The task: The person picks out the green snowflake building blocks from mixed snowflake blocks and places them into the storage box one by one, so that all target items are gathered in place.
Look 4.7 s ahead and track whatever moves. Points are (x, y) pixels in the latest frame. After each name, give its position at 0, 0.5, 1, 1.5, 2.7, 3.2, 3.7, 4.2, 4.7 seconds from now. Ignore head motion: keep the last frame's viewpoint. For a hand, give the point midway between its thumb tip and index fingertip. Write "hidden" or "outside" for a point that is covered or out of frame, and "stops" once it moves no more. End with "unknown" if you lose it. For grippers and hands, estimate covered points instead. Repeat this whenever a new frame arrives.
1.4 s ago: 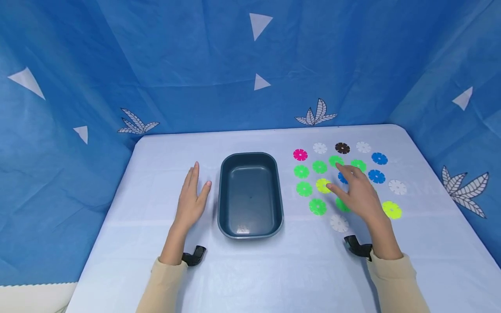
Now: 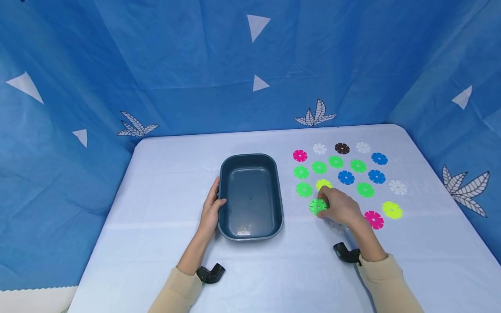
green snowflake block: (318, 206) (319, 205) (297, 173) (256, 168) (239, 177) stops
right hand: (320, 209) (323, 204) (302, 172) (260, 166) (242, 175) (242, 174) (246, 168) (296, 161) (308, 183)

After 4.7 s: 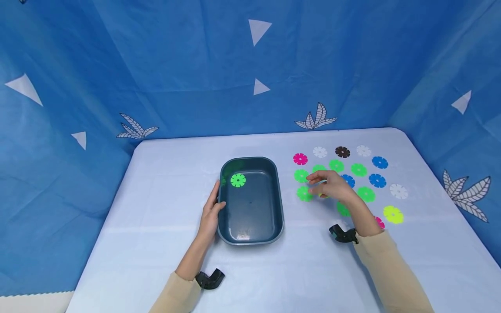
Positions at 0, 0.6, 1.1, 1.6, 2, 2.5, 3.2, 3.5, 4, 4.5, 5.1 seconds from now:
green snowflake block: (305, 193) (305, 193) (304, 193) (304, 192) (293, 174) (254, 180) (240, 193) stops
right hand: (308, 186) (306, 194) (307, 195) (308, 190) (299, 173) (260, 178) (244, 193) (243, 194) (242, 194) (242, 194) (253, 182)

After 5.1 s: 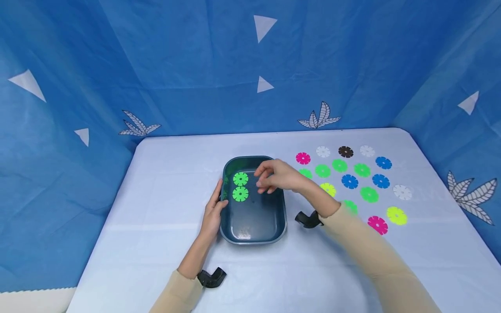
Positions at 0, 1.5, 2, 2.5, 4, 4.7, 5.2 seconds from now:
green snowflake block: (305, 174) (305, 174) (305, 175) (305, 171) (241, 206) (241, 210) (241, 210)
right hand: (256, 181) (307, 175) (308, 177) (310, 169) (245, 204) (245, 209) (245, 209)

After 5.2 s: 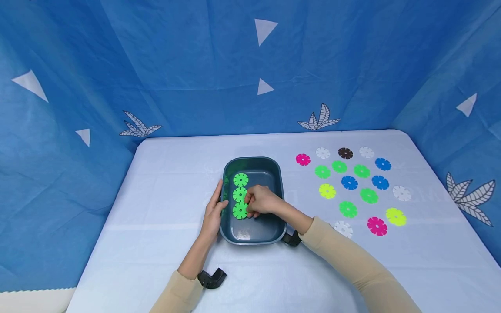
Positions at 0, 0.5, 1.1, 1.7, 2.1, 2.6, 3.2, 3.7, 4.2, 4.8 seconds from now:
green snowflake block: (323, 172) (323, 172) (323, 172) (323, 172) (323, 172) (322, 170) (322, 167) (294, 168) (251, 203) (242, 226)
right hand: (245, 210) (245, 209) (278, 180) (325, 162) (324, 170) (325, 172) (328, 165) (300, 167) (256, 201) (246, 225)

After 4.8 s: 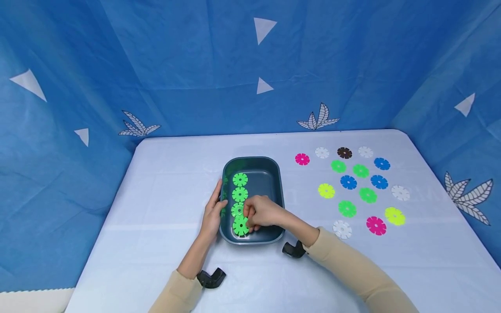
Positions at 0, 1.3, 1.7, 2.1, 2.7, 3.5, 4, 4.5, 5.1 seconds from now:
green snowflake block: (338, 166) (338, 166) (338, 166) (338, 166) (338, 166) (338, 166) (339, 166) (339, 165) (321, 165)
right hand: (245, 225) (243, 228) (243, 221) (261, 203) (333, 161) (342, 163) (340, 165) (342, 164) (324, 161)

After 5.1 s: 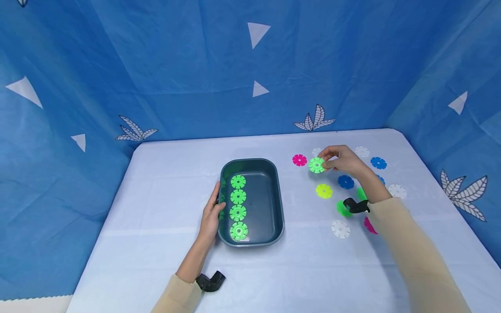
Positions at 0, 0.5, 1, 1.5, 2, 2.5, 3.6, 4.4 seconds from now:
green snowflake block: (317, 165) (276, 183) (257, 211) (258, 226) stops
right hand: (321, 162) (279, 178) (258, 207) (258, 224) (258, 226) (257, 226) (275, 194) (366, 154)

